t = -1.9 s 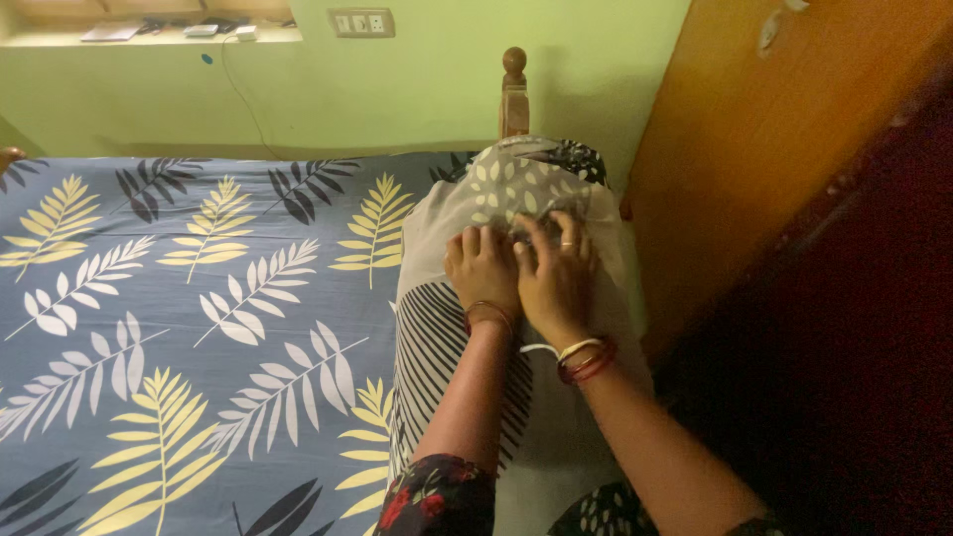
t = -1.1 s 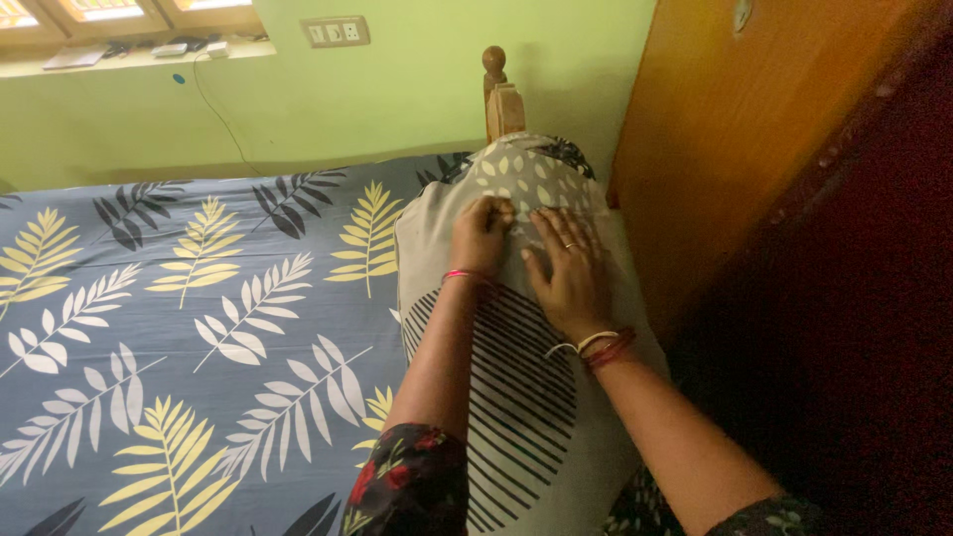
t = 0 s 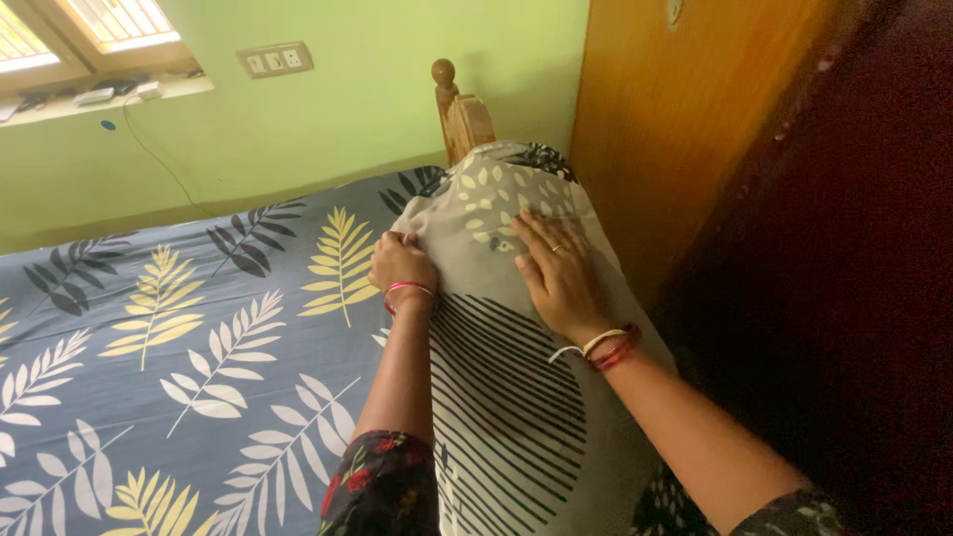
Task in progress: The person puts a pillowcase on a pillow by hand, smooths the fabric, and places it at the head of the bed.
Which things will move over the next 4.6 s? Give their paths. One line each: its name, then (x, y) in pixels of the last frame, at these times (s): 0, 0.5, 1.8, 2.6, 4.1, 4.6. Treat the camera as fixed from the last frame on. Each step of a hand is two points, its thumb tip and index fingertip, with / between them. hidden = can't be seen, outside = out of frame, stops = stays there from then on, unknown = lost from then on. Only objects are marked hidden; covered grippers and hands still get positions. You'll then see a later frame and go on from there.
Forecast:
pillow in grey patterned pillowcase: (536, 365) (533, 362) (526, 360) (469, 271) (443, 403) (538, 342)
left hand: (409, 233)/(405, 240) (429, 242)/(416, 244) (341, 216)/(336, 227) (141, 55)/(4, 57) (199, 90)/(197, 52) (477, 349)/(419, 317)
right hand: (520, 257)/(515, 221) (510, 209)/(517, 203) (594, 186)/(585, 204) outside/(549, 8) (389, 74)/outside (596, 90)/(593, 99)

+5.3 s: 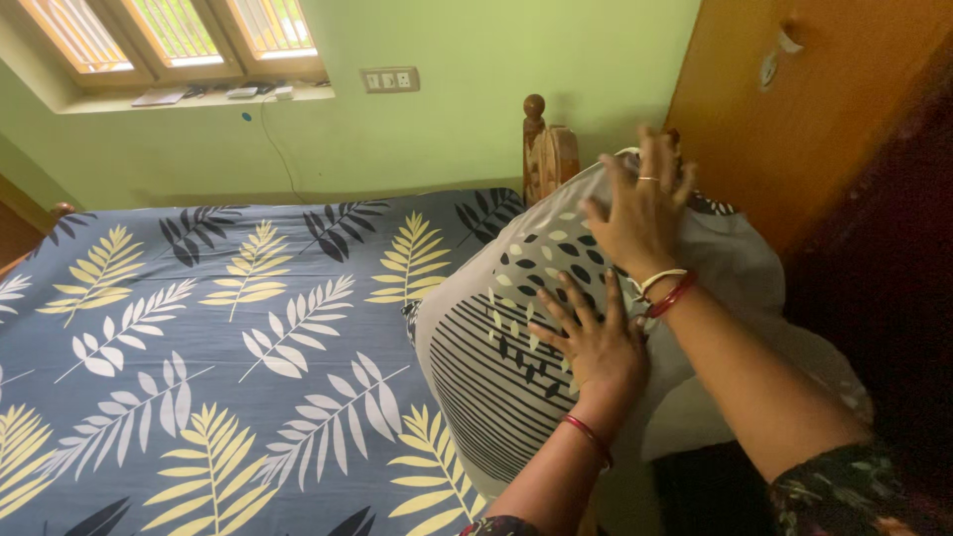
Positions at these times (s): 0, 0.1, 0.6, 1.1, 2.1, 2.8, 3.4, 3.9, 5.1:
pillow in grey patterned pillowcase: (610, 335) (616, 327) (616, 332) (600, 339) (511, 359) (521, 379) (528, 396) (523, 399) (528, 407)
left hand: (643, 323)/(612, 277) (642, 322)/(607, 278) (578, 330)/(564, 307) (446, 475)/(475, 451) (333, 292)/(338, 282) (379, 319)/(371, 308) (404, 325)/(375, 306) (411, 319)/(391, 312) (441, 289)/(426, 276)
right hand: (581, 207)/(602, 164) (543, 224)/(549, 191) (519, 244)/(532, 233) (510, 230)/(516, 233) (590, 257)/(588, 271) (597, 243)/(599, 243) (564, 252)/(572, 242) (596, 273)/(601, 273) (524, 315)/(536, 281)

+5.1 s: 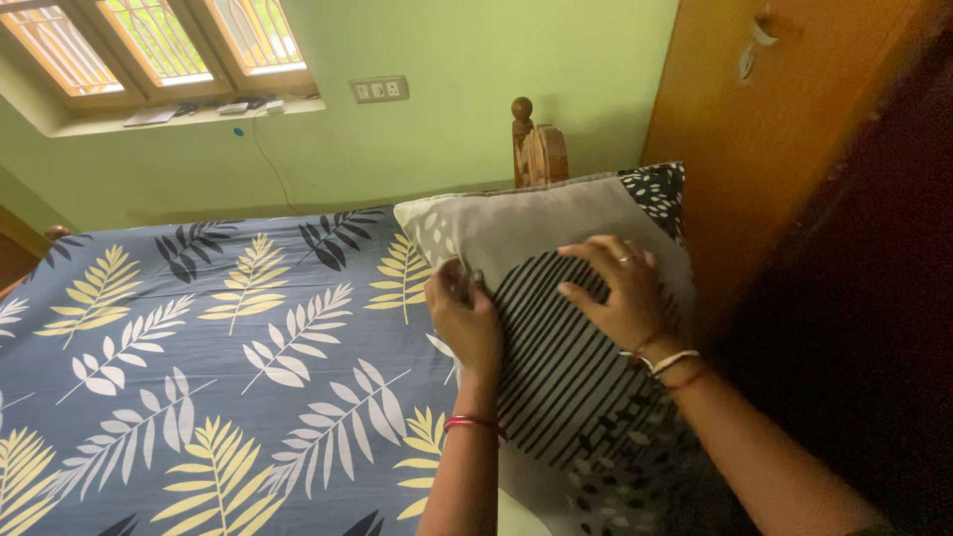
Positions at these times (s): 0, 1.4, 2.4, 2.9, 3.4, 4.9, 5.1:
pillow in grey patterned pillowcase: (573, 372) (588, 361) (576, 357) (575, 353) (590, 354) (607, 347) (605, 346)
left hand: (477, 274)/(461, 263) (530, 336)/(524, 333) (555, 324)/(549, 307) (632, 295)/(617, 254) (641, 299)/(622, 255) (482, 364)/(482, 372) (488, 378)/(491, 385)
right hand: (559, 289)/(568, 257) (526, 314)/(526, 292) (604, 253)/(614, 215) (632, 269)/(627, 246) (641, 251)/(636, 230) (619, 265)/(627, 216) (620, 265)/(628, 216)

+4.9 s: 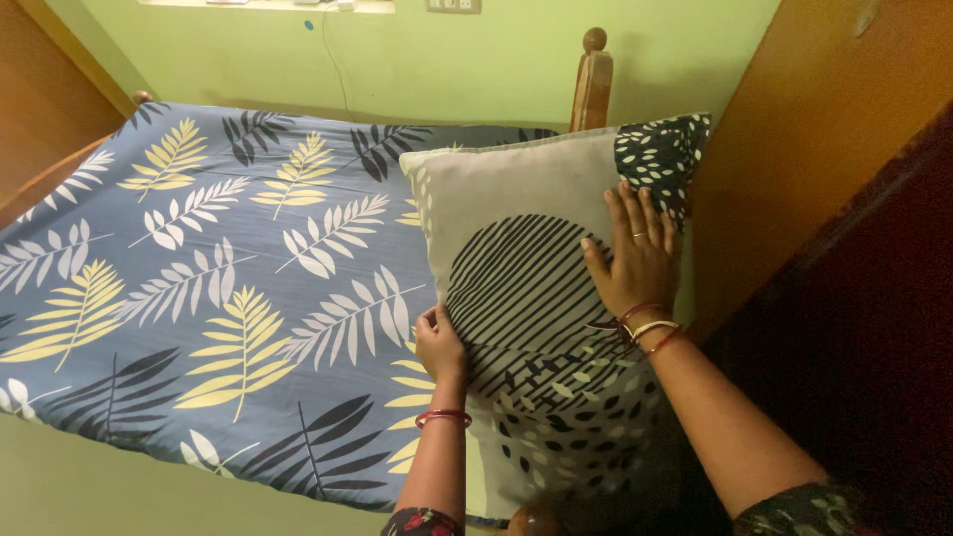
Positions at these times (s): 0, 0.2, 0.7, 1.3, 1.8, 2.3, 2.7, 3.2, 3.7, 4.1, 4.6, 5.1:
pillow in grey patterned pillowcase: (558, 320) (557, 319) (568, 317) (569, 319) (556, 324) (532, 326) (533, 311) stops
left hand: (439, 304)/(440, 312) (442, 318)/(446, 327) (454, 352)/(455, 348) (496, 378)/(477, 356) (480, 384)/(480, 375) (524, 388)/(509, 338) (564, 403)/(567, 318) (570, 422)/(566, 322) (566, 412)/(563, 324) (638, 342)/(596, 261) (651, 336)/(626, 257) (648, 332)/(621, 255)
right hand: (588, 240)/(611, 190) (588, 239)/(612, 190) (590, 239)/(617, 189) (596, 241)/(621, 194) (592, 245)/(616, 199) (579, 274)/(608, 228) (572, 334)/(609, 283) (574, 401)/(606, 344) (608, 436)/(619, 413) (608, 434)/(617, 434) (665, 433)/(670, 421) (670, 447)/(673, 448)

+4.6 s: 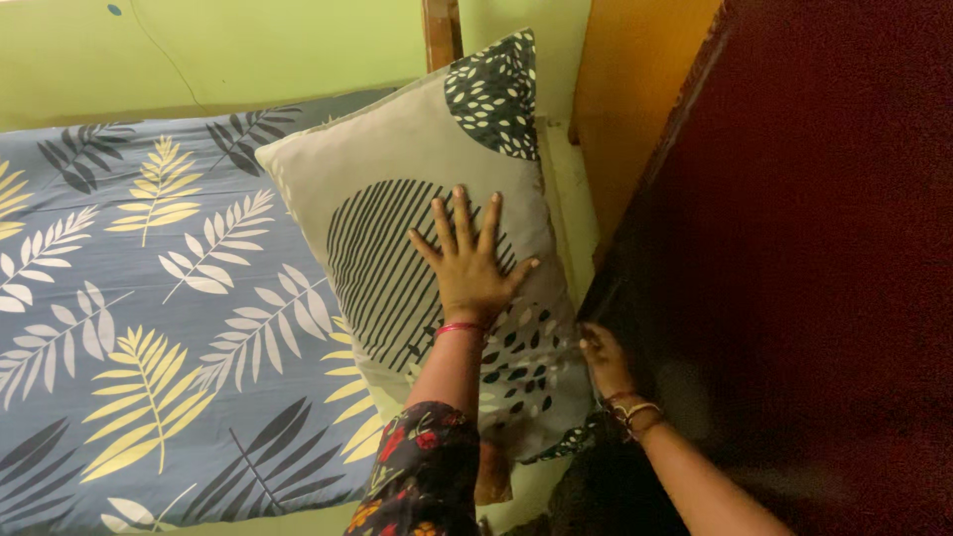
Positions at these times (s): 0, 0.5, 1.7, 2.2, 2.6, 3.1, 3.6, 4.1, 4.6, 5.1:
pillow in grey patterned pillowcase: (432, 268) (435, 267) (425, 264) (425, 253) (430, 244) (428, 241) (420, 241) (411, 244) (434, 267) (429, 272)
left hand: (536, 260)/(494, 195) (533, 257)/(490, 194) (523, 263)/(481, 210) (510, 323)/(513, 279) (435, 333)/(400, 314) (414, 376)/(399, 382) (396, 375)/(387, 385) (294, 292)/(311, 312) (319, 240)/(348, 250) (320, 231)/(337, 241)
right hand: (582, 339)/(584, 328) (589, 350)/(593, 350) (537, 376)/(552, 365) (514, 385)/(517, 363) (518, 382)/(517, 377) (513, 380)/(517, 376) (512, 376)/(515, 372) (505, 382)/(505, 375) (524, 397)/(524, 389) (534, 236)/(548, 224)

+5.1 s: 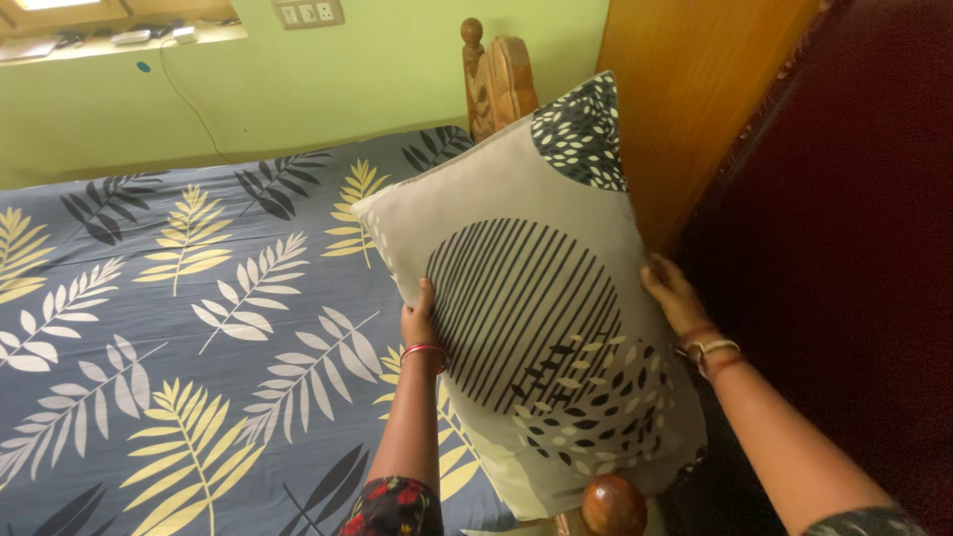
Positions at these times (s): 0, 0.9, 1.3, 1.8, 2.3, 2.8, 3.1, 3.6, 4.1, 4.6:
pillow in grey patterned pillowcase: (533, 313) (497, 207) (459, 212) (438, 231) (436, 247) (478, 287) (508, 343) (519, 374) (521, 383) (519, 386)
left hand: (422, 280)/(428, 288) (350, 170)/(343, 157) (317, 171)/(291, 158) (316, 214)/(290, 203) (341, 256)/(312, 240) (402, 307)/(381, 291) (438, 349)/(421, 339) (457, 376)/(440, 370) (462, 382)/(448, 373) (464, 373)/(451, 365)
right hand: (645, 270)/(647, 257) (638, 144)/(626, 155) (586, 143)/(565, 140) (542, 178)/(533, 164) (531, 206)/(529, 179) (563, 274)/(565, 256) (586, 327)/(598, 309) (591, 350)/(593, 337) (589, 357)/(596, 354) (582, 355)/(588, 351)

